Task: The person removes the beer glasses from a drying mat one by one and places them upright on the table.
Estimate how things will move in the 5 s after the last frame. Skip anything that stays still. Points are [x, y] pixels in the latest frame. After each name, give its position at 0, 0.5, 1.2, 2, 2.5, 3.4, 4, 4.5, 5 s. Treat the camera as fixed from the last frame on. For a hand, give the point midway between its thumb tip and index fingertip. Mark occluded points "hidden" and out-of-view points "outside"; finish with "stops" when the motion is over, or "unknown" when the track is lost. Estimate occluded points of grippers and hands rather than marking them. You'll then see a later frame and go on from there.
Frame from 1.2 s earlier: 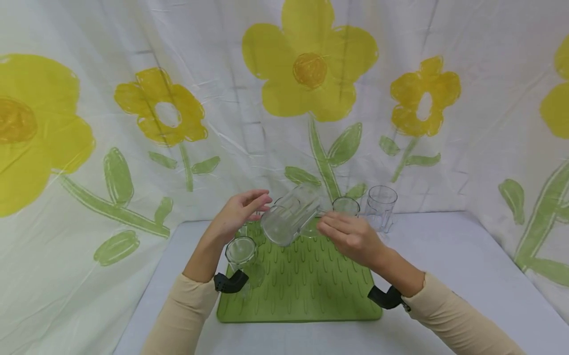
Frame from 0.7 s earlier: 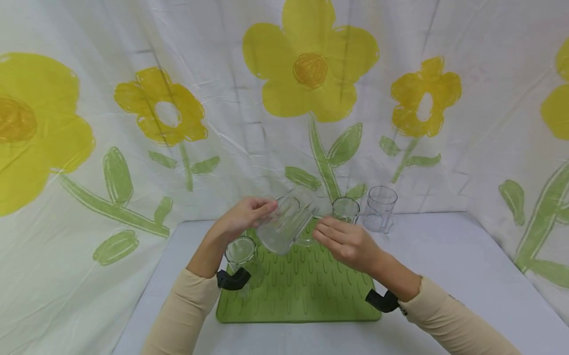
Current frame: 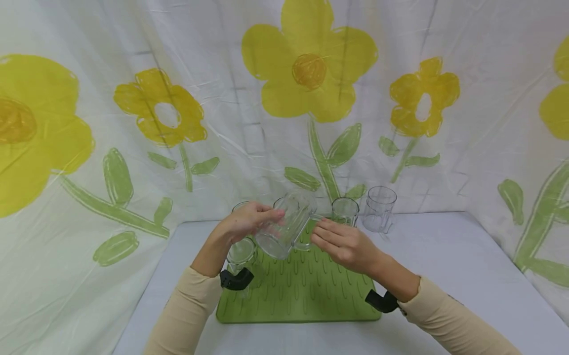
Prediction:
left hand: [281, 216] [281, 216] [278, 216] [279, 219] [278, 221] [280, 227] [281, 230] stops
right hand: [311, 237] [310, 237] [308, 240] [309, 236] [314, 229] [320, 220] [320, 222] stops

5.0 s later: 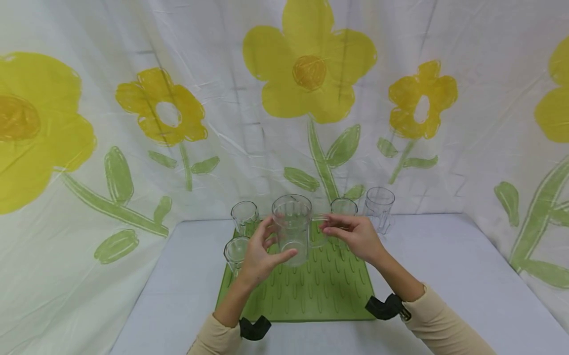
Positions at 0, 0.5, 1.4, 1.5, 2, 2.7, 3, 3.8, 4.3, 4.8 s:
clear glass beer mug: [293, 231] [294, 229] [312, 211] [315, 209] [333, 195] [360, 181] [371, 179] [400, 173] [415, 175] [424, 179]
left hand: [284, 232] [285, 231] [275, 227] [271, 228] [257, 237] [230, 248] [222, 256] [216, 280] [219, 296] [224, 302]
right hand: [320, 225] [322, 224] [340, 208] [344, 206] [362, 196] [387, 186] [397, 185] [423, 184] [437, 187] [444, 192]

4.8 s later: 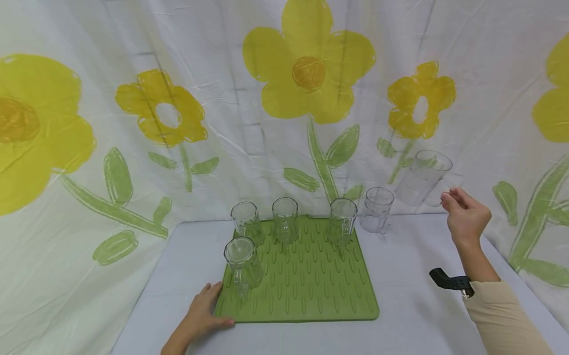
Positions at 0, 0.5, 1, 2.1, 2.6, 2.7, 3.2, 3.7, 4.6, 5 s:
clear glass beer mug: [423, 178] [423, 188] [414, 199] [404, 210] stops
right hand: [443, 192] [440, 201] [430, 213] [416, 224] [422, 227] [421, 229] [382, 240] [334, 250] [255, 283] [238, 292]

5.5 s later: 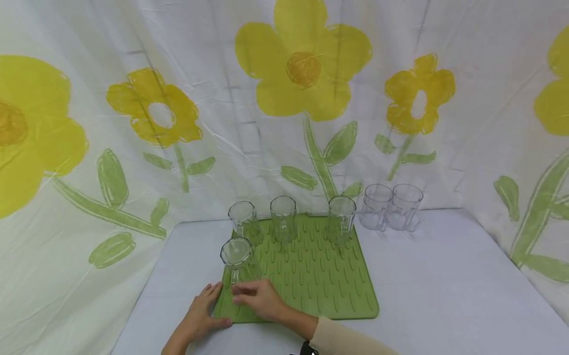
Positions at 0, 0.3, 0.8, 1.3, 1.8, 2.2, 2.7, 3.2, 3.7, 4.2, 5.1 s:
clear glass beer mug: [240, 261] [241, 260] [245, 261] [249, 263] [250, 262] [250, 261] [255, 257] [259, 255] [265, 246] [277, 235] [307, 226]
right hand: [228, 294] [232, 291] [243, 288] [251, 288] [254, 284] [260, 279] [268, 272] [274, 265] [282, 258] [295, 247] [328, 237]

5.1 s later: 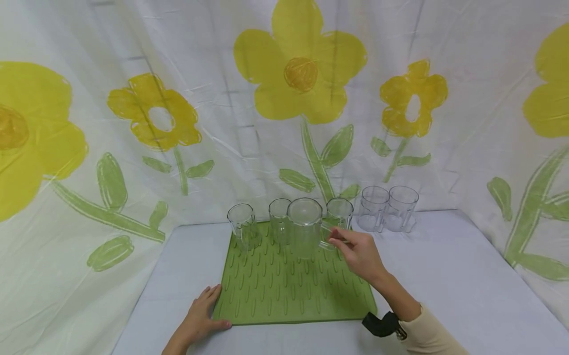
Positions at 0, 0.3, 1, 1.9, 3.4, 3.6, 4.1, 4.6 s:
clear glass beer mug: [305, 228] [308, 228] [310, 222] [310, 217] [301, 226] [301, 227] [300, 228] [297, 231]
left hand: [222, 306] [222, 306] [222, 306] [221, 307] [240, 259] [245, 249] [262, 226] [276, 216]
right hand: [326, 238] [329, 238] [334, 233] [336, 228] [329, 237] [329, 237] [329, 238] [325, 242]

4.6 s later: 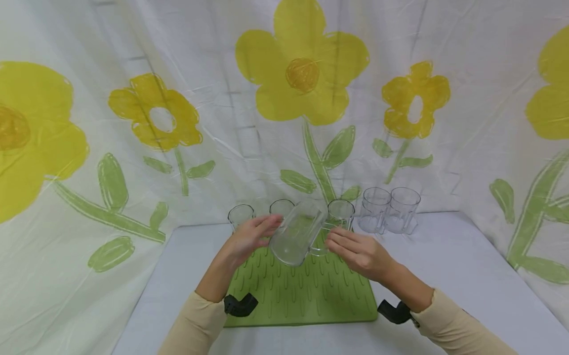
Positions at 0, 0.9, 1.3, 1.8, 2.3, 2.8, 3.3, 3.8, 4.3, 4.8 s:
clear glass beer mug: [298, 233] [296, 240] [295, 237] [291, 235] [293, 234] [293, 237] [294, 243] [296, 244] [298, 249] [301, 252]
left hand: [277, 218] [289, 230] [288, 226] [284, 225] [284, 228] [282, 228] [283, 233] [285, 239] [286, 246] [287, 251]
right hand: [326, 244] [322, 247] [320, 247] [317, 248] [319, 245] [320, 238] [325, 230] [327, 229] [328, 235] [326, 241]

